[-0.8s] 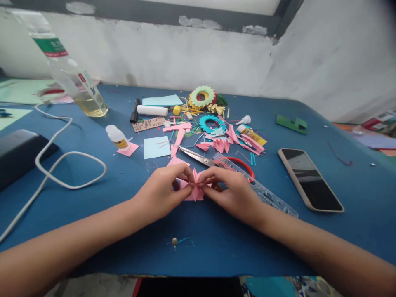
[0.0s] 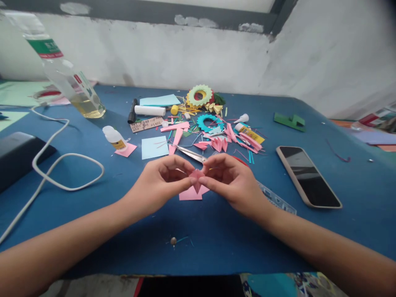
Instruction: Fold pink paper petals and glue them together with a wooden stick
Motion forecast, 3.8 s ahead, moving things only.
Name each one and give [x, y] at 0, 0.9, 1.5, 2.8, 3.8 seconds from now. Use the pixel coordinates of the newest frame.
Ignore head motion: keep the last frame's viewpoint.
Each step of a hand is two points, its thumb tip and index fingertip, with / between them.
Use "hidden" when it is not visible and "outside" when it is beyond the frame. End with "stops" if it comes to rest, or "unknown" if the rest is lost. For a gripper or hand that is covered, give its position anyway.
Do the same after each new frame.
folded pink paper petal: [197, 179] [190, 174] [205, 176] [201, 175] [198, 187]
left hand: [201, 181]/[195, 175] [195, 173]/[193, 171] [199, 181]/[200, 174] [184, 181]/[195, 183] [201, 194]/[210, 187]
right hand: [200, 180]/[205, 169] [207, 190]/[191, 186] [209, 183]/[208, 166] [212, 186]/[206, 175] [212, 191]/[209, 194]

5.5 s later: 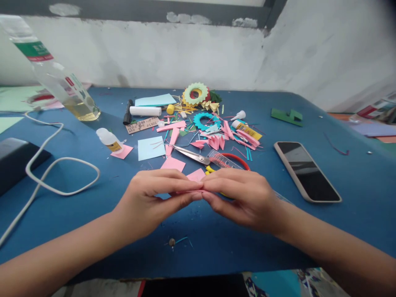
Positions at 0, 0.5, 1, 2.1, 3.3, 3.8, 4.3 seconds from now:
folded pink paper petal: [198, 191] [199, 194] [196, 180] [229, 131] hidden [228, 131] [228, 131]
left hand: [197, 196]/[208, 194] [193, 196]/[206, 200] [196, 181]/[196, 175] [203, 153]/[205, 139] [226, 131]/[224, 132] unknown
right hand: [206, 197]/[201, 198] [202, 199]/[201, 205] [199, 189]/[200, 190] [230, 140]/[231, 153] [222, 129]/[221, 124] [247, 125]/[242, 122] [239, 146]/[232, 144]

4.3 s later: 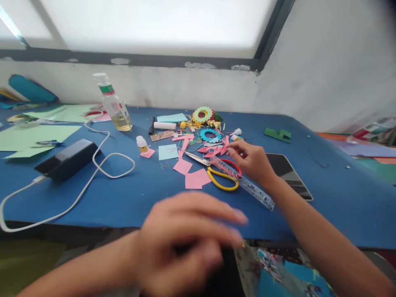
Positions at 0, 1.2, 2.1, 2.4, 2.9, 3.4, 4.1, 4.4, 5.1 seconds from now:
small white plastic cap: hidden [203, 171] [208, 178] [207, 178] [204, 181] [200, 174] [162, 148] [163, 149] [166, 149]
left hand: [194, 227]/[199, 220] [203, 176]/[208, 153] [209, 186]/[211, 168] [209, 182]/[209, 180] [204, 188]/[207, 183] [200, 178]/[201, 173] [168, 148]/[167, 146] [170, 143]/[168, 138] [152, 142]/[145, 147]
right hand: [230, 150]/[226, 149] [208, 173]/[204, 173] [207, 180]/[208, 188] [206, 178]/[208, 188] [205, 180]/[207, 189] [205, 180]/[204, 191] [206, 180]/[203, 184] [206, 180]/[203, 185] [236, 147]/[232, 154]

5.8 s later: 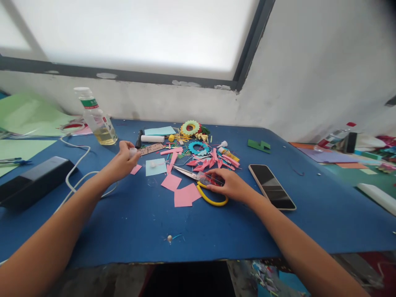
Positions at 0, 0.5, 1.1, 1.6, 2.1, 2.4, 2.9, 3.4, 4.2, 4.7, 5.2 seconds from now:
small white glue bottle with yellow label: [133, 154] [140, 161] stops
clear plastic ruler: [212, 179] [213, 191] [227, 196] stops
bunch of pink paper petals: [204, 163] [204, 163] [204, 163] [204, 163] [204, 163] [204, 163] [205, 164] [204, 166] [175, 178] [180, 177] [179, 182]
left hand: [140, 153]/[134, 147] [151, 158]/[139, 141] [172, 168]/[172, 161] [178, 177]/[178, 169] [178, 178]/[178, 171] [180, 178]/[181, 172] [204, 168]/[204, 160] unknown
right hand: [207, 187]/[206, 175] [205, 194]/[201, 188] [226, 164]/[227, 161] [232, 159]/[234, 154] [230, 158]/[231, 152] [215, 163]/[215, 156] [206, 162]/[205, 157] [199, 160]/[198, 155] [190, 167]/[189, 161] [179, 185]/[172, 169] [181, 184]/[181, 177]

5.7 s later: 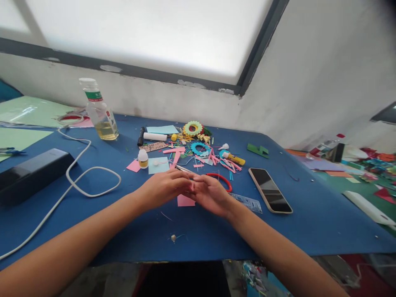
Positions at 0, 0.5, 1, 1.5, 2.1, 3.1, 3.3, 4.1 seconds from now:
bunch of pink paper petals: [191, 186] [186, 189] [185, 192] [185, 190] [177, 180] hidden hidden [174, 177]
wooden craft stick: hidden hidden hidden hidden [208, 160] [198, 186] [197, 188] [201, 197]
left hand: [187, 188]/[192, 187] [186, 189]/[190, 188] [184, 191]/[189, 189] [184, 189]/[188, 189] [185, 174]/[186, 167] [192, 181]/[195, 179] [192, 181]/[195, 178] [201, 193]/[208, 199]
right hand: [192, 179]/[178, 178] [230, 165]/[230, 161] [231, 163]/[233, 161] [229, 160]/[231, 159] [216, 165]/[207, 162] [200, 191]/[195, 191] [200, 193]/[195, 194] [201, 186]/[194, 189]

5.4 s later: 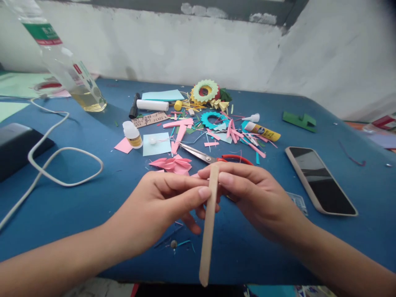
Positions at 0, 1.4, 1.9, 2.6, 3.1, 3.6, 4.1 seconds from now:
wooden craft stick: [209, 224] [201, 211] [214, 207] [219, 214] [221, 202] [222, 206] [211, 182]
left hand: [213, 194]/[224, 198] [199, 184]/[205, 197] [202, 181]/[216, 185] [203, 179]/[214, 185] [213, 190]/[226, 184] [214, 190]/[221, 188] [208, 189]/[215, 186]
right hand: [215, 176]/[199, 177] [200, 181]/[189, 194] [205, 175]/[190, 176] [205, 174]/[190, 178] [207, 174]/[192, 172] [207, 174]/[189, 193] [209, 187]/[195, 186]

